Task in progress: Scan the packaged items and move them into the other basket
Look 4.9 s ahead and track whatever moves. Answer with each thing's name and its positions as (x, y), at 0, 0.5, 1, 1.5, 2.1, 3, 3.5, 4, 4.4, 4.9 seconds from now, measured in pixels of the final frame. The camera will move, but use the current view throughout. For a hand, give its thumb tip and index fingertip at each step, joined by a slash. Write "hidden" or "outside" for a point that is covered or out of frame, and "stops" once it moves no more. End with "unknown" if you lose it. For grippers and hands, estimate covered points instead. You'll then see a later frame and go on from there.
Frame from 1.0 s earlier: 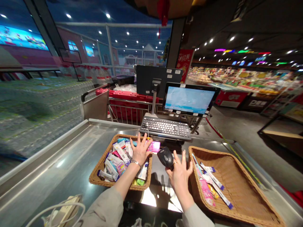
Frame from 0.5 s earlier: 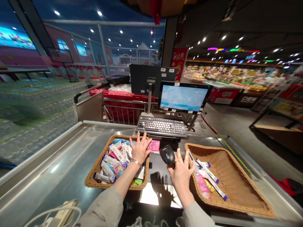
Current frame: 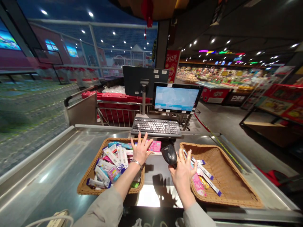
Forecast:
black handheld barcode scanner: (169, 155) (179, 155) (193, 158) (211, 163) (228, 173) (194, 156) (173, 151) (163, 152) (160, 153) (159, 153)
pink flat package: (154, 146) (164, 146) (175, 150) (188, 154) (197, 162) (196, 174) (196, 181) stops
left hand: (153, 149)/(153, 139) (163, 152)/(163, 139) unknown
right hand: (174, 164)/(175, 152) (182, 164)/(185, 155) (196, 166)/(199, 159) (213, 173)/(217, 167) (230, 183)/(236, 177) (195, 163)/(198, 158) (175, 159)/(177, 152) (164, 159)/(167, 152) (161, 160)/(163, 156) (160, 160)/(162, 156)

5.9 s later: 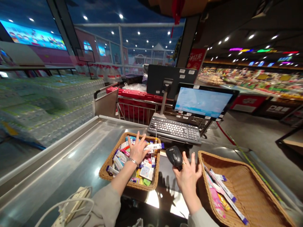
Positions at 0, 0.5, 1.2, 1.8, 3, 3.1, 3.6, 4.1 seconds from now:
black handheld barcode scanner: (174, 156) (172, 159) (172, 160) (177, 159) (201, 167) (203, 168) (222, 174) (243, 183)
white toothbrush pack with purple end: (154, 147) (159, 147) (161, 146) (164, 146) (189, 150) (192, 151) (206, 155) (218, 162)
left hand: (149, 150)/(147, 147) (155, 149)/(153, 148) (156, 148)/(155, 147) (159, 147)/(156, 147) (178, 149)/(177, 149) (180, 150)/(179, 149) (191, 151)/(191, 151) (202, 157)/(202, 156)
right hand: (177, 165)/(178, 159) (177, 169)/(175, 160) (178, 170)/(176, 163) (183, 170)/(182, 159) (203, 177)/(208, 167) (206, 177)/(211, 168) (224, 183)/(231, 177) (243, 193)/(249, 188)

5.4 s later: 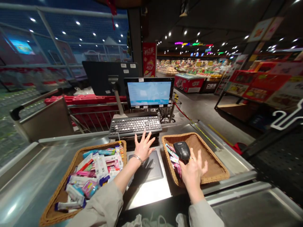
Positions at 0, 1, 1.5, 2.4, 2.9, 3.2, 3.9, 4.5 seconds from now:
black handheld barcode scanner: (182, 151) (151, 149) (149, 148) (148, 148) (146, 151) (144, 153) (134, 160) (135, 161)
orange toothbrush pack: (122, 151) (122, 151) (122, 151) (122, 151) (119, 161) (118, 162) (115, 155) (119, 153)
left hand: (155, 149)/(156, 138) (116, 160)/(118, 149) (120, 155)/(122, 149) (118, 160)/(117, 161) (119, 164)/(115, 163) (117, 162)/(113, 163) (115, 154)/(114, 156) (118, 152)/(117, 153)
right hand: (182, 157)/(188, 150) (153, 156)/(155, 149) (151, 154)/(153, 147) (149, 156)/(151, 150) (148, 159)/(149, 152) (147, 160)/(148, 154) (141, 167)/(138, 159) (142, 167)/(139, 161)

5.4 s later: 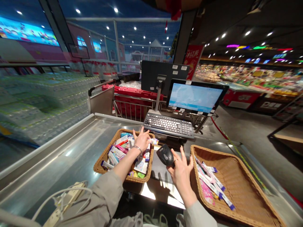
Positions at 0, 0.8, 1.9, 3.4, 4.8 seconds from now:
left hand: (151, 140)/(150, 142) (152, 142)/(150, 144) (151, 147)/(150, 150) (152, 142)/(152, 145) (154, 140)/(155, 142)

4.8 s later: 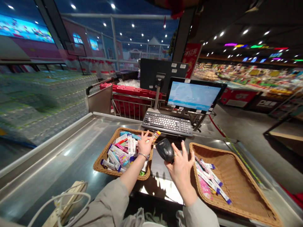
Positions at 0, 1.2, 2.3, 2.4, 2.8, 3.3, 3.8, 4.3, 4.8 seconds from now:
black handheld barcode scanner: (165, 150) (191, 152) (236, 174) (240, 177) (240, 177) (211, 158) (188, 150) (178, 148) (173, 147)
orange toothbrush pack: (154, 137) (181, 136) (212, 162) (214, 164) (215, 164) hidden hidden hidden hidden
left hand: (153, 138)/(155, 140) (180, 137)/(180, 138) (207, 160)/(209, 160) (208, 164)/(213, 166) (205, 159)/(212, 154) (183, 152)/(185, 142) (158, 147)/(159, 138) (136, 143)/(139, 136) (127, 144)/(134, 141)
right hand: (170, 159)/(168, 151) (193, 160)/(196, 154) (234, 181)/(237, 183) (236, 183)/(240, 186) (238, 182)/(242, 183) (208, 162)/(213, 161) (186, 154)/(189, 153) (177, 154)/(179, 152) (173, 152)/(174, 151)

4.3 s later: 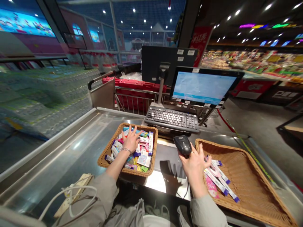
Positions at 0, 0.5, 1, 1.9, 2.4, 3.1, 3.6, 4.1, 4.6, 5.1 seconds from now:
black handheld barcode scanner: (183, 146) (178, 144) (178, 144) (180, 146) (175, 146) (172, 148) (173, 149) (174, 149) (181, 150) (196, 154)
white toothbrush pack with purple end: hidden (136, 142) (136, 142) (141, 132) (151, 134) (162, 135) (164, 136) (166, 135) (172, 135) (187, 138)
left hand: (139, 139)/(142, 132) (130, 140)/(137, 137) (135, 141)/(137, 137) (139, 140)/(138, 137) (147, 136)/(145, 135) (158, 138)/(156, 138) (159, 138)/(157, 138) (160, 137)/(158, 137) (165, 137)/(163, 137) (177, 138)/(175, 138)
right hand: (182, 151)/(184, 149) (177, 149)/(179, 148) (177, 149)/(179, 148) (179, 152)/(181, 149) (177, 153)/(178, 149) (175, 155)/(175, 151) (177, 157)/(176, 151) (177, 158)/(177, 154) (184, 158)/(186, 148) (197, 161)/(202, 153)

